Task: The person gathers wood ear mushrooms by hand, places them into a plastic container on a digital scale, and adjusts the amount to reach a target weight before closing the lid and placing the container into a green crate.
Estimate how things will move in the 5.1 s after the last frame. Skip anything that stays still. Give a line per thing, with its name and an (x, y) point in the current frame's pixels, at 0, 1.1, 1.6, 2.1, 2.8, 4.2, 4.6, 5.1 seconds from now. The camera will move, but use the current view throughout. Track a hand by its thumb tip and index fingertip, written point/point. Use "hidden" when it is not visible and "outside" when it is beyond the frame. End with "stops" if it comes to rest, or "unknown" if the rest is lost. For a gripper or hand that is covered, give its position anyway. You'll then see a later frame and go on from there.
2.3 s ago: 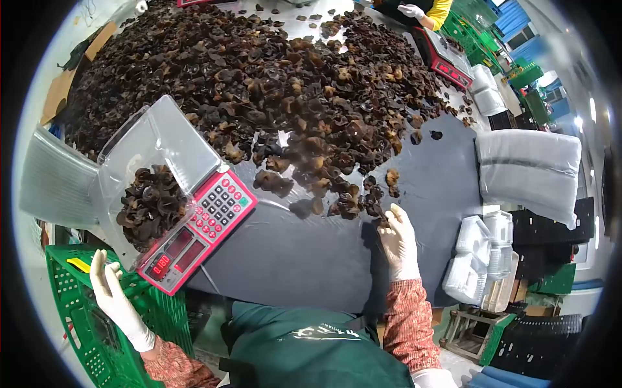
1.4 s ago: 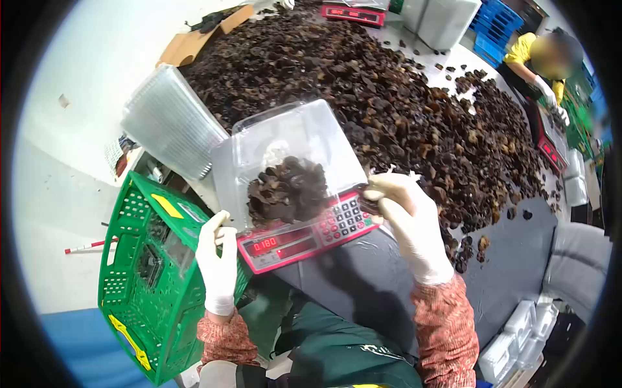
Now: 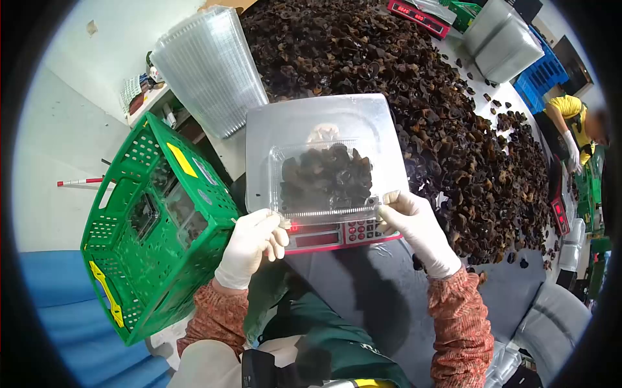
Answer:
clear plastic clamshell container filled with mushrooms: (325, 180) (329, 189) (337, 198) (358, 221) (372, 296) (154, 246) (152, 249) (150, 249)
left hand: (273, 217)/(286, 226) (280, 219)/(290, 231) (278, 219)/(285, 218) (290, 248)/(297, 245) (326, 313)/(324, 310) (155, 244)/(134, 238) (175, 254)/(163, 224) (141, 122)/(127, 101)
right hand: (379, 210)/(379, 205) (380, 223)/(383, 221) (384, 232)/(384, 229) (399, 254)/(401, 254) (393, 330)/(398, 329) (384, 277)/(382, 258) (399, 279)/(394, 265) (398, 292)/(396, 276)

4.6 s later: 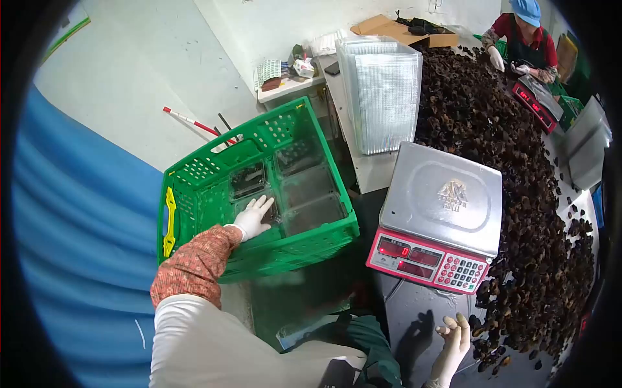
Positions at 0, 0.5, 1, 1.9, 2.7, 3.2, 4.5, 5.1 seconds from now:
clear plastic clamshell container filled with mushrooms: (257, 211) (271, 210) hidden hidden hidden hidden hidden hidden
small bunch of dark wood ear mushrooms: hidden hidden hidden hidden (438, 335) (458, 342) stops
left hand: (268, 228)/(271, 197) (321, 104)/(312, 79) (345, 51)/(341, 48) (434, 257)/(467, 240) (435, 346)/(472, 315) stops
right hand: (459, 325)/(459, 314) (451, 338)/(454, 325) (449, 374)/(451, 364) (463, 372)/(473, 364) (438, 362)/(449, 349) (485, 357)/(495, 349) (509, 369)/(515, 364) (493, 352)/(508, 353)

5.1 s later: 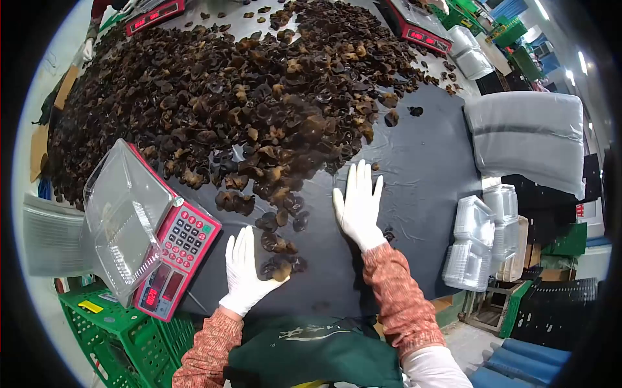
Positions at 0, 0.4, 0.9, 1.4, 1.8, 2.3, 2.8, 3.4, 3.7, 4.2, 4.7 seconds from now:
small bunch of dark wood ear mushrooms: (280, 256) (280, 256) (280, 256) (280, 256) (280, 256) (271, 253) (274, 263) (274, 263) (264, 262) (270, 260) (289, 263)
left hand: (282, 277)/(252, 231) (282, 276)/(255, 232) (280, 276)/(255, 233) (278, 275)/(255, 234) (277, 274)/(258, 236) (265, 270)/(238, 233) (263, 268)/(239, 233) (257, 269)/(228, 233) (254, 270)/(224, 234) (258, 267)/(230, 232) (256, 266)/(234, 231)
right hand: (337, 191)/(355, 166) (374, 223)/(400, 208) (412, 310)/(434, 301) (405, 282)/(429, 269) (400, 271)/(409, 254) (287, 294)/(269, 275) (258, 203)/(262, 180) (225, 207)/(213, 183) (261, 268)/(249, 258) (296, 163)/(292, 147) (330, 264)/(329, 244)

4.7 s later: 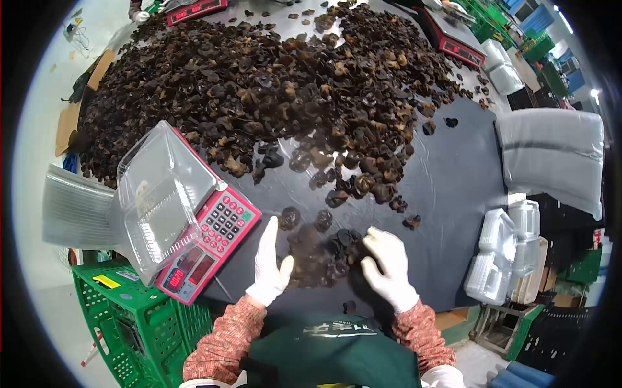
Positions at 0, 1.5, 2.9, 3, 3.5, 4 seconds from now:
right hand: (365, 261)/(367, 241) (344, 209)/(346, 184) (425, 310)/(432, 296) (403, 310)/(408, 294) (363, 302)/(360, 296) (340, 309)/(340, 302)

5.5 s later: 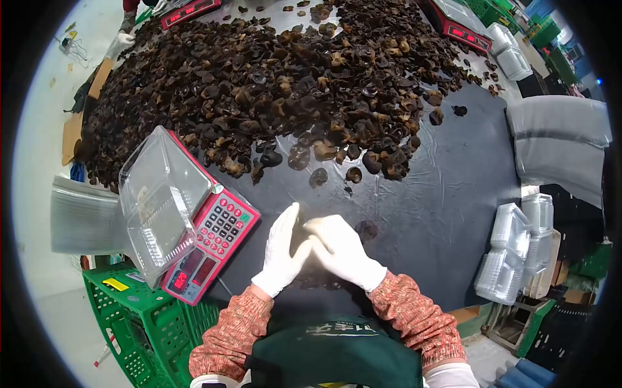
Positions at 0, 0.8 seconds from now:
left hand: (310, 243)/(297, 209) (306, 256)/(294, 217)
right hand: (312, 240)/(309, 228) (350, 186)/(346, 172)

